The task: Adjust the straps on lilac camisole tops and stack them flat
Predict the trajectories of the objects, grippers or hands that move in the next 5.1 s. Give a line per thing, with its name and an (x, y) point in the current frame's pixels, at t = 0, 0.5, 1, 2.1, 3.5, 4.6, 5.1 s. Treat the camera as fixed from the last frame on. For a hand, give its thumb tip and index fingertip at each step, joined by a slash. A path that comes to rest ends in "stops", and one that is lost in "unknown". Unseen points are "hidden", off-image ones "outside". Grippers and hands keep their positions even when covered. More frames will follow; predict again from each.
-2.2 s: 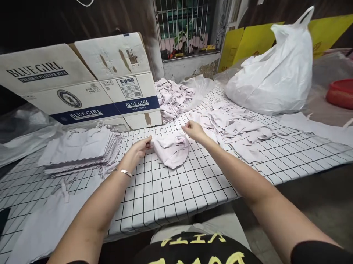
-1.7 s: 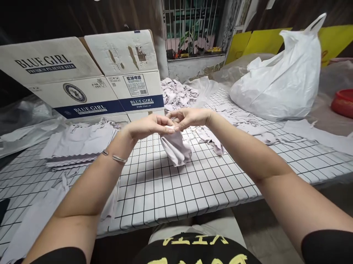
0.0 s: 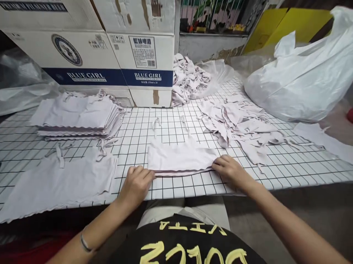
lilac camisole top: (181, 158) (178, 164) (176, 171) (177, 170) (179, 171) (175, 174) (174, 175)
left hand: (152, 174)/(157, 173) (138, 179)/(140, 181) (155, 141)/(150, 142) (155, 134)/(151, 136) (159, 119)/(167, 117) (166, 162)/(165, 164) (165, 162)/(163, 164)
right hand: (218, 163)/(210, 166) (223, 176)/(215, 178) (166, 170)/(158, 159) (151, 172)/(147, 158) (164, 124)/(163, 122) (164, 151)/(169, 150) (162, 157)/(168, 157)

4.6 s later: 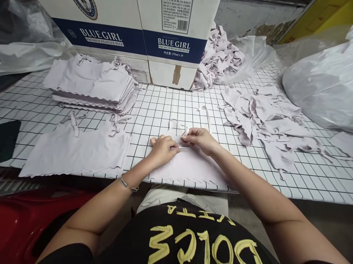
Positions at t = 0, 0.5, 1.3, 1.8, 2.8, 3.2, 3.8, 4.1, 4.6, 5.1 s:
lilac camisole top: (189, 164) (188, 165) (187, 165) (189, 163) (188, 164) (189, 164) (205, 169) (198, 167) (191, 162) (191, 163)
left hand: (180, 150)/(178, 151) (179, 150)/(177, 151) (179, 150)/(176, 153) (178, 163)/(179, 154) (221, 128)/(216, 126) (218, 98)/(220, 93) (245, 125)/(272, 117) (234, 126)/(248, 120) (208, 155)/(205, 156) (212, 157)/(206, 158)
right hand: (182, 138)/(186, 138) (178, 145)/(183, 146) (180, 147)/(184, 148) (180, 144)/(183, 143) (196, 177)/(196, 157) (198, 177)/(197, 158) (263, 130)/(253, 127) (240, 141)/(240, 141) (230, 140)/(229, 141) (213, 148)/(214, 149)

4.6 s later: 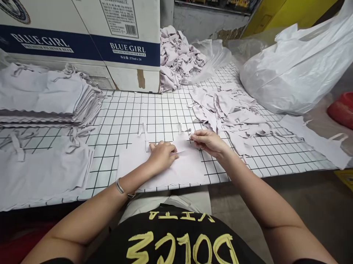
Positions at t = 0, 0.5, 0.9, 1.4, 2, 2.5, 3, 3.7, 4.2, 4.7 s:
lilac camisole top: (161, 164) (160, 165) (160, 165) (160, 165) (159, 165) (159, 166) (158, 165) (160, 164) (165, 165) (128, 161)
left hand: (178, 154)/(176, 155) (181, 155)/(175, 157) (180, 154)/(173, 158) (179, 156)/(174, 158) (181, 154)/(174, 158) (181, 155)/(176, 157) (180, 154)/(173, 158) (178, 157)/(173, 149) (130, 167)/(127, 169) (62, 171)/(60, 159)
right hand: (191, 137)/(193, 137) (178, 147)/(181, 147) (177, 151)/(180, 151) (181, 151)/(184, 152) (178, 152)/(182, 153) (177, 150)/(181, 151) (175, 152)/(179, 153) (174, 133)/(184, 127) (192, 156)/(199, 158) (168, 142)/(171, 124)

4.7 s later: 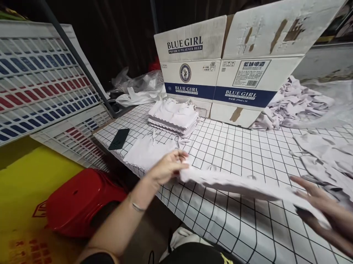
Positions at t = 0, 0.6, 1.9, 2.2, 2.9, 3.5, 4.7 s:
lilac camisole top: (245, 186) (156, 152) stops
lilac camisole top: hidden hidden outside outside (276, 174) outside (279, 186)
left hand: (189, 166)/(188, 157) (134, 145)/(135, 139) (296, 156)/(293, 152) outside/(348, 163) (241, 169)/(241, 162) (313, 175)/(278, 135) (232, 167)/(241, 168)
right hand: (282, 189)/(282, 170) (178, 157)/(178, 156) (325, 160)/(337, 164) outside (297, 211)/(303, 194) outside (243, 178)/(250, 172)

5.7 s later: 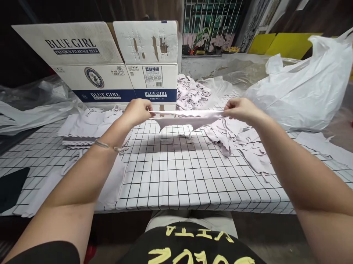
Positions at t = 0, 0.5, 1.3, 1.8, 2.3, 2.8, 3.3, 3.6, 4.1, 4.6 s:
lilac camisole top: (186, 120) (157, 175) stops
black smartphone: (12, 189) outside (66, 210) (178, 231) (169, 201) (176, 209) (173, 207) (171, 206) (165, 209) (161, 206)
left hand: (156, 120)/(152, 118) (34, 167)/(10, 176) (112, 169)/(141, 170) (160, 174)/(179, 185) (157, 171)/(181, 175) (163, 177)/(195, 193) (161, 176)/(191, 187) (160, 175)/(190, 187) (159, 174)/(184, 176) (157, 172)/(185, 181)

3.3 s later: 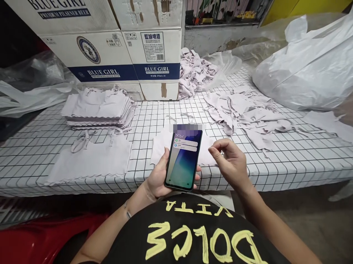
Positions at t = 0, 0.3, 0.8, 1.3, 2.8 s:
black smartphone: (184, 158) (183, 158) (180, 156) (177, 154) (172, 152)
left hand: (167, 149)/(196, 158) (166, 148)/(196, 158) (166, 147)/(190, 149) (163, 146)/(191, 153) (162, 145)/(186, 146)
right hand: (211, 149)/(213, 150) (206, 154)/(209, 152) (188, 174)/(185, 163) (218, 147)/(218, 134) (174, 180)/(172, 164)

